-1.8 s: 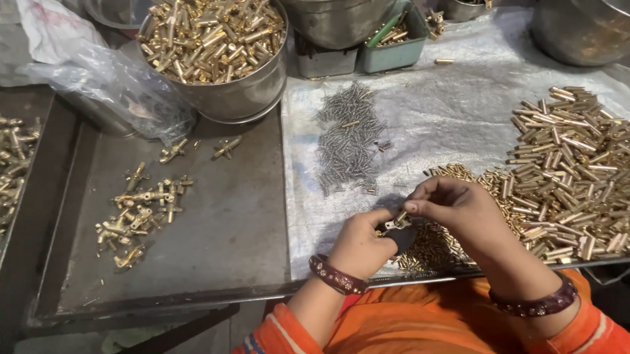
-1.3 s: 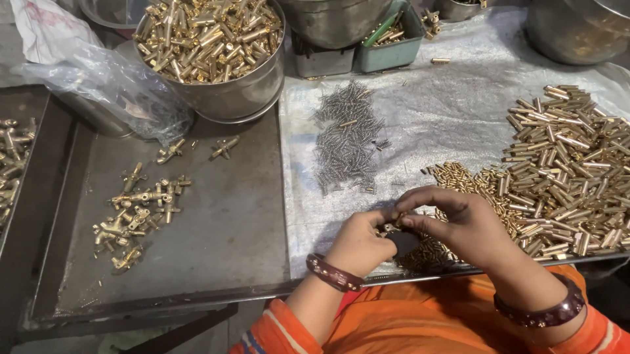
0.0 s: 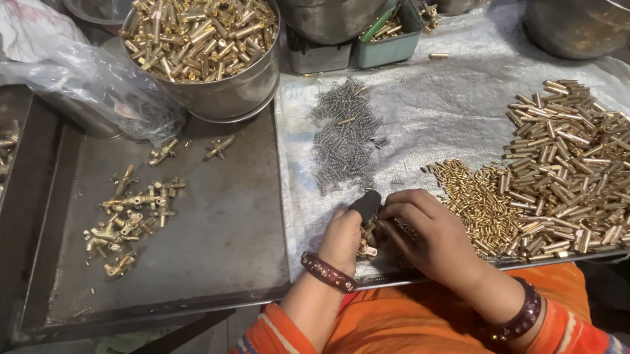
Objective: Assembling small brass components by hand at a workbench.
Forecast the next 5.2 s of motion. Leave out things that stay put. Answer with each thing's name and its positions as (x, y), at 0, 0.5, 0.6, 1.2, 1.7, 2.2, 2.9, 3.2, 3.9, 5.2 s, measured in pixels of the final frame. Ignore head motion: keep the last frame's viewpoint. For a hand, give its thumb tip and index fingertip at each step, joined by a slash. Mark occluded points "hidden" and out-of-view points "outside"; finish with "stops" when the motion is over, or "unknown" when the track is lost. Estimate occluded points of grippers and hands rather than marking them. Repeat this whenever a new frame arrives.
brass valve body: (367, 242) (371, 245) (371, 245) (369, 247) (371, 242) (383, 259) (370, 242) (364, 231) (367, 241) (368, 250)
left hand: (364, 205)/(371, 210) (380, 210)/(390, 214) (379, 209)/(391, 212) (375, 211)/(389, 217) (371, 201)/(380, 213) (394, 197)/(430, 199) (379, 203)/(389, 221) (354, 187)/(382, 213) (369, 200)/(377, 219) (372, 209)/(381, 224)
right hand: (383, 226)/(387, 212) (401, 233)/(396, 217) (399, 236)/(393, 220) (394, 235)/(393, 221) (396, 225)/(398, 212) (400, 223)/(390, 219) (429, 204)/(425, 191) (414, 221)/(407, 207) (391, 230)/(387, 216) (385, 229)/(392, 220)

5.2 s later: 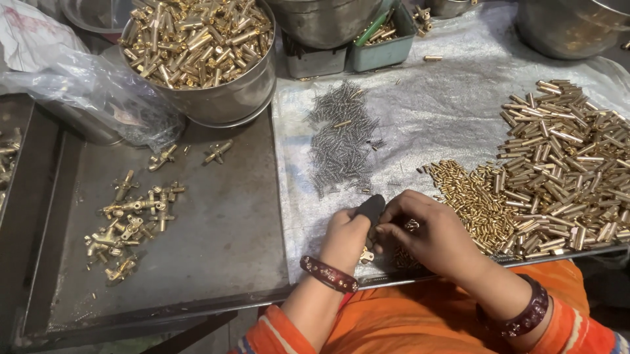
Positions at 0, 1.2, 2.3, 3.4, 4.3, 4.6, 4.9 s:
steel bowl: (572, 26) (572, 26) hidden hidden (556, 30) stops
left hand: (371, 210)/(380, 224) (183, 248)/(150, 228) (400, 197)/(402, 187) (407, 204)/(409, 193) (406, 202)/(408, 188) (402, 203)/(400, 183) (377, 219)/(388, 199)
right hand: (383, 229)/(390, 220) (395, 253)/(396, 244) unknown

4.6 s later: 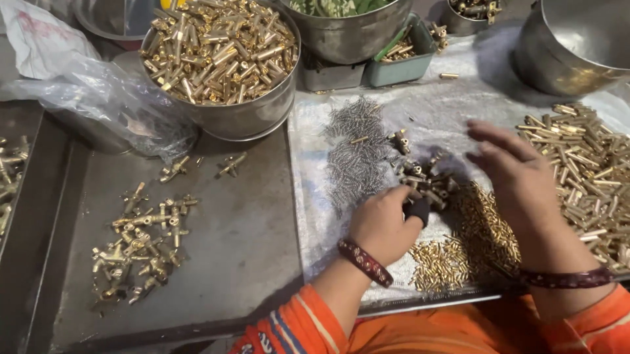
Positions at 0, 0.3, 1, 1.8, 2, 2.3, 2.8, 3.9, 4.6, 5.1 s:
brass valve body: hidden hidden (453, 184) (409, 223) (408, 220) (399, 229) (426, 246) (390, 223) (400, 245) (383, 230)
left hand: (414, 214)/(412, 193) (390, 230)/(401, 210) (409, 266)/(418, 252) (399, 235)/(409, 216) (396, 234)/(408, 216) (398, 245)/(409, 219) (411, 265)/(432, 231) (392, 237)/(399, 230) (402, 231)/(409, 239) (381, 210)/(390, 226)
right hand: (467, 159)/(458, 140) (454, 214)/(448, 190) (458, 199)/(460, 184) (423, 220)/(421, 199) (433, 223)/(427, 207) (425, 231)/(422, 213) (448, 257)/(434, 242) (451, 194)/(443, 186) (422, 235)/(414, 221) (414, 254)/(405, 240)

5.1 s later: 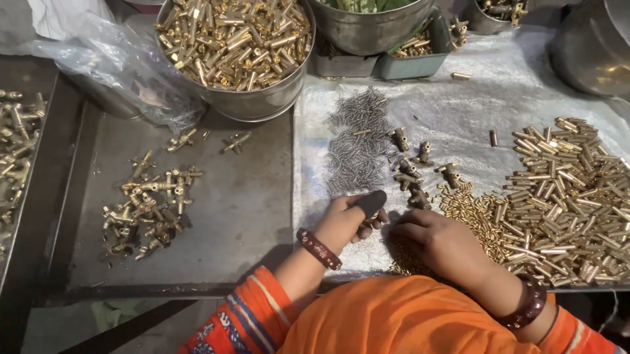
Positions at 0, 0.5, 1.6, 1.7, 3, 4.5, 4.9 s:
brass valve body: (450, 175) (450, 175) (461, 167) (473, 165) hidden hidden hidden
brass valve body: (418, 200) (418, 200) (418, 200) (418, 200) (394, 219) (385, 219) (384, 221)
left hand: (375, 201)/(382, 216) (363, 206)/(371, 216) (376, 225)/(394, 227) (381, 228)/(399, 227) (371, 201)/(382, 194) (382, 237)/(393, 227) (382, 238)/(392, 228)
right hand: (401, 247)/(395, 232) (389, 228)/(386, 213) (459, 170)/(458, 154) (467, 164)/(468, 148) (405, 250)/(394, 231) (405, 229)/(398, 217) (405, 228)/(399, 219)

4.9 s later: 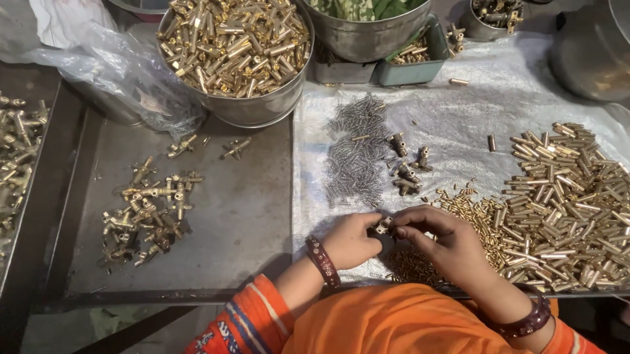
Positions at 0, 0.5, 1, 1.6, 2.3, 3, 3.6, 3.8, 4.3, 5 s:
brass valve body: (383, 226) (384, 225) (384, 225) (381, 230) (383, 233) (384, 235) (387, 240) stops
left hand: (381, 243)/(391, 233) (381, 242)/(389, 234) (378, 243)/(387, 233) (380, 244)/(393, 235) (387, 246)/(394, 239) (384, 248)/(395, 236) (388, 251)/(384, 244) stops
right hand: (404, 234)/(398, 224) (409, 229)/(404, 219) (408, 228)/(402, 218) (397, 229)/(396, 216) (392, 229)/(393, 214) (399, 241)/(390, 224) stops

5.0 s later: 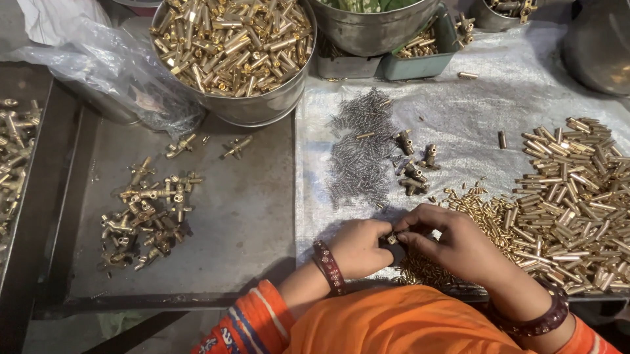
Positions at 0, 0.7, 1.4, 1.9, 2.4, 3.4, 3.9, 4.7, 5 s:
brass valve body: (391, 239) (388, 233) (389, 231) hidden hidden (380, 227) (385, 226) (390, 220) (387, 220)
short brass spindle: hidden hidden hidden hidden hidden hidden hidden (446, 192) (399, 217)
left hand: (394, 251)/(389, 243) (394, 245)/(393, 240) (394, 244)/(395, 241) (391, 224)/(402, 234) (392, 229)/(396, 229) (387, 237)/(396, 222) (389, 238)/(396, 225) (389, 238)/(402, 222) (388, 238)/(401, 223)
right hand: (407, 240)/(401, 228) (405, 240)/(400, 226) (405, 229)/(404, 218) (426, 217)/(422, 200) (483, 199)/(486, 183) (512, 194)/(514, 182) (511, 192)/(517, 183) (453, 202)/(451, 187) (405, 223)/(397, 210)

